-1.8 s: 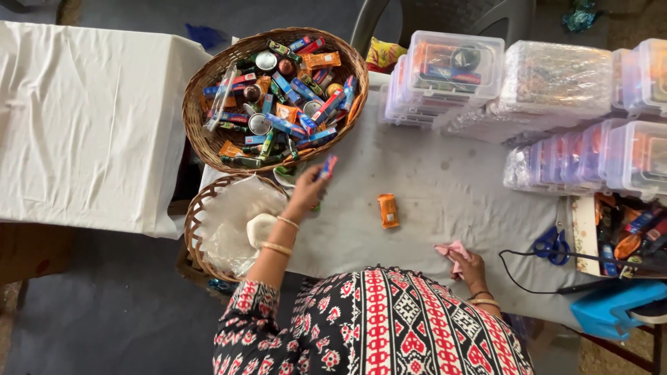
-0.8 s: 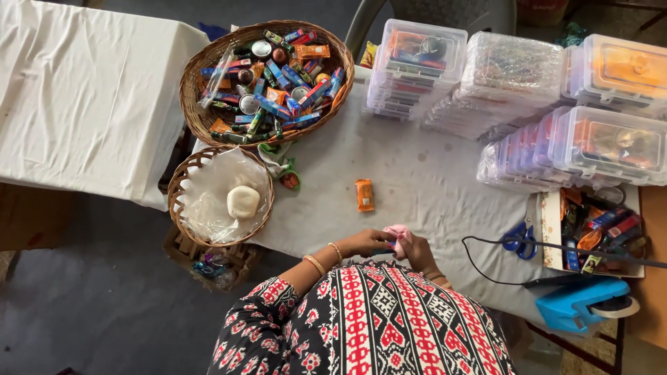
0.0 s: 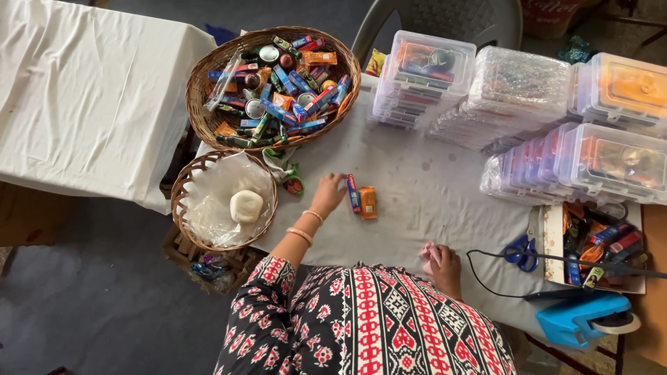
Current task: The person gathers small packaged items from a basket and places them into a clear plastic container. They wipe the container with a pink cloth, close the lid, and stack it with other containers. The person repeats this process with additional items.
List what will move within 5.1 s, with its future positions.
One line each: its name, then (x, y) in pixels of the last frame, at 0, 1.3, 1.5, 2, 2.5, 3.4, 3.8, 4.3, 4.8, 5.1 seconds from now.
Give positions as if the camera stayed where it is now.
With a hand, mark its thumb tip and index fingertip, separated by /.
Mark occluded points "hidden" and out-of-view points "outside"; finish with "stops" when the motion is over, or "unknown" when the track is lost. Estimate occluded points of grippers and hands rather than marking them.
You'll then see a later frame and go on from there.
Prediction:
small round purple jar: (305, 101) (305, 101) (304, 103) (302, 108) (361, 223) (386, 230) (386, 188) (378, 192) stops
pink cloth: (428, 256) (434, 259) (433, 260) (434, 261) (404, 227) (407, 249) (430, 258) stops
left hand: (347, 191)/(347, 177) (303, 114)/(304, 105) (313, 109)/(308, 95) (308, 108)/(297, 104) (363, 222)/(363, 212) (385, 230)/(390, 224) (379, 204)/(390, 190) (336, 164)/(341, 157) (314, 146)/(308, 125) (316, 150)/(308, 124)
right hand: (432, 256)/(437, 246) (433, 253)/(437, 248) (433, 254)/(437, 250) (434, 255)/(438, 251) (410, 225)/(404, 212) (406, 248)/(407, 241) (429, 258)/(433, 250) (423, 259)/(432, 249) stops

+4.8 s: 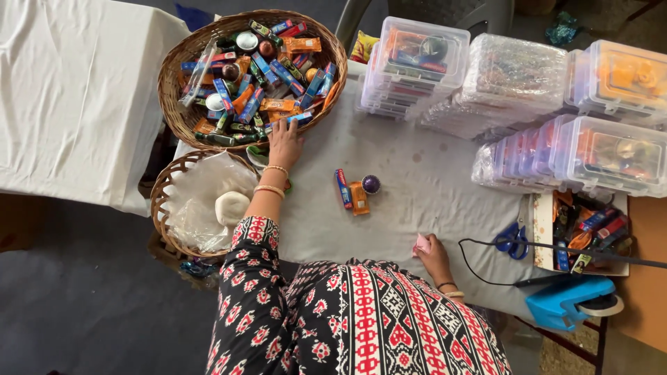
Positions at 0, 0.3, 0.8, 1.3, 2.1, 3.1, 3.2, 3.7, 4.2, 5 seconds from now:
small dark green bottle: hidden hidden hidden (257, 124) (383, 254) (409, 229) (404, 216) (388, 207) stops
pink cloth: (421, 245) (421, 245) (423, 245) (425, 248) (385, 254) (405, 240) (403, 232) (411, 233) (429, 239) (429, 245)
left hand: (302, 139)/(295, 118) (305, 144)/(295, 116) (306, 136)/(296, 112) (262, 132)/(260, 123) (381, 254)/(383, 242) (346, 248)/(347, 239) (341, 255)/(342, 245) (273, 250)/(272, 242) (217, 218)/(202, 210) (222, 218)/(218, 219)
right hand: (416, 248)/(424, 239) (414, 249)/(424, 241) (415, 250)/(425, 244) (414, 253)/(426, 247) (369, 261)/(374, 241) (403, 227)/(399, 236) (397, 219)/(396, 214) (409, 229)/(416, 222) (416, 244)/(440, 220) (263, 221)/(256, 203)

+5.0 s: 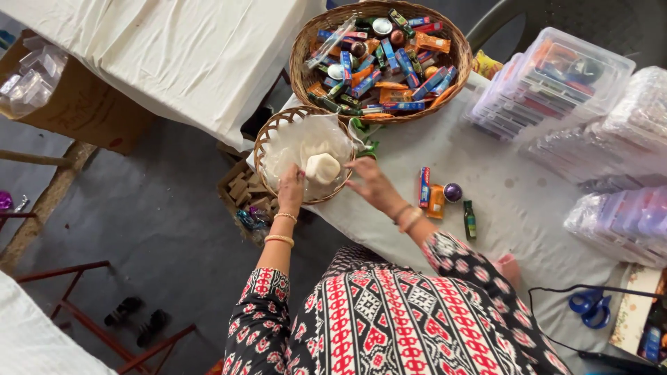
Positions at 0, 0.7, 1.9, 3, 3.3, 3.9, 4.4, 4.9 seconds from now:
small dark green bottle: (469, 220) (469, 220) (469, 220) (469, 220) (469, 220) (469, 220) (473, 220) (444, 221)
clear plastic bag: (297, 175) (293, 182) (402, 209) (426, 224) (429, 220) (436, 218) (433, 220) (430, 220)
cream-white rounded block: (322, 168) (329, 148) (330, 166) stops
left hand: (303, 172)/(299, 172) (277, 171)/(280, 171) (379, 190)/(375, 196) (406, 208)/(407, 206) (414, 235)/(414, 193) (406, 231)/(437, 200) (405, 230)/(428, 192) (413, 234)/(429, 192)
right hand: (345, 185)/(345, 165) (321, 158)/(334, 138) (429, 207)/(435, 199) (438, 236)/(419, 235) (456, 224)/(437, 211) (470, 219)/(444, 224) (459, 222)/(472, 213) (449, 221)/(458, 216)

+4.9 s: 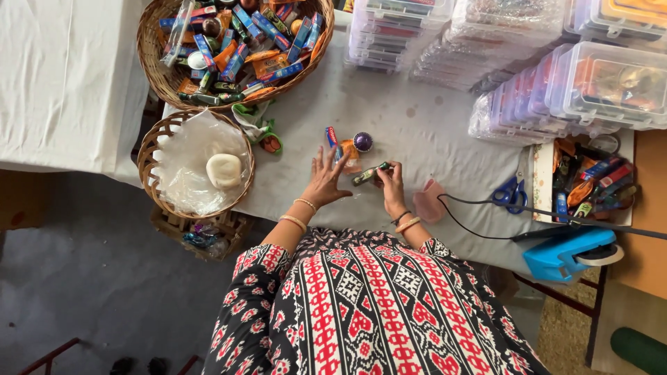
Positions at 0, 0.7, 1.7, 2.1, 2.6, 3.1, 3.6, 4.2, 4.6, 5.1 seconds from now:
blue and red toothpaste box: (333, 142) (333, 142) (333, 142) (333, 142) (336, 150) (315, 138) (365, 190) (374, 170) (400, 174) (373, 164)
small dark green bottle: (371, 173) (349, 194) (346, 192) (345, 183) stops
clear plastic bag: (357, 177) (346, 185) (344, 178) (345, 169) (350, 168) (353, 171) stops
left hand: (351, 195)/(348, 151) (326, 182)/(325, 166) (325, 173)/(323, 158) (322, 160)/(321, 146) (324, 147)/(339, 134) (306, 151)/(301, 142) (351, 196)/(351, 181) (328, 193)/(330, 169) stops
right hand: (380, 169)/(386, 161) (376, 177)/(369, 180) (365, 187)/(366, 186) (370, 178)/(370, 179) (368, 184)/(370, 178) (370, 183)/(379, 173) (379, 192)/(378, 187) (389, 170)/(384, 168) (418, 170)/(412, 169) (387, 162)/(385, 160)

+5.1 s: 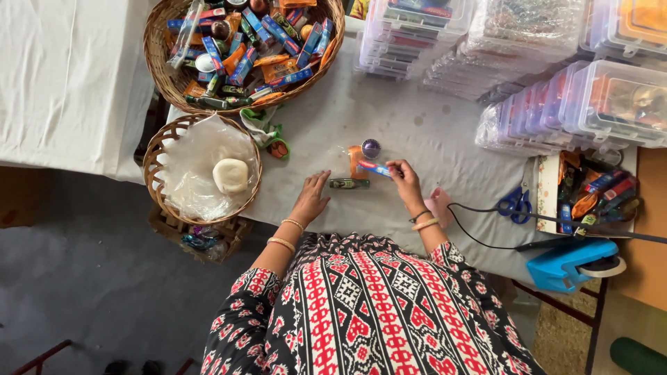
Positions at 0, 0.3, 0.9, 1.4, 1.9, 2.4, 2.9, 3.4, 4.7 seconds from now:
blue and red toothpaste box: (377, 169) (352, 175) (346, 177) stops
small round purple jar: (371, 148) (371, 148) (371, 148) (372, 154) (410, 161) (418, 163) stops
orange soap packet: (357, 161) (357, 161) (357, 161) (360, 162) (393, 156) (401, 173) (403, 176) (383, 168) (364, 164)
right hand: (390, 167)/(388, 165) (367, 171)/(363, 169) (390, 156)/(391, 147) (374, 167)/(361, 149) (396, 169)/(407, 152) (417, 174)/(411, 167) (421, 177)/(414, 173) (390, 170)/(397, 159) (376, 167)/(379, 158)

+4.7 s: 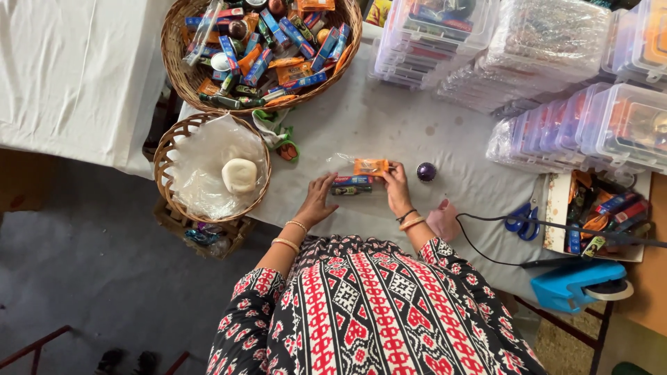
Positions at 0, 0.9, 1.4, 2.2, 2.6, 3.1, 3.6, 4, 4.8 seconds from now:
blue and red toothpaste box: (352, 180) (352, 180) (352, 180) (352, 180) (356, 182) (350, 184) (350, 184) (363, 184) (371, 201)
small round purple jar: (425, 171) (420, 174) (395, 173) (362, 165) (367, 165) (364, 170) (364, 170) (372, 172) (380, 185)
small dark green bottle: (351, 190) (351, 190) (351, 190) (351, 190) (355, 191) (350, 194) (350, 194) (361, 192) (371, 210)
orange soap packet: (371, 167) (343, 166) (343, 166) (343, 166) (345, 166) (345, 172) (345, 172) (353, 174) (361, 191)
clear plastic bag: (356, 175) (359, 177) (357, 177) (352, 176) (354, 177) (352, 174) (349, 184) (367, 179) (373, 197)
left hand: (336, 208)/(336, 173) (339, 207)/(333, 170) (338, 206)/(332, 170) (338, 207)/(332, 171) (338, 206)/(336, 170) (340, 163)/(340, 142) (352, 162)/(355, 159) (369, 161)/(371, 159) (375, 191)/(376, 174)
right hand: (383, 171)/(387, 161) (410, 177)/(417, 163) (386, 177)/(394, 165) (367, 170)/(378, 157) (378, 170)/(384, 159) (388, 238)/(395, 233) (380, 249)/(387, 240) (392, 227)/(398, 218) (385, 193)/(387, 185)

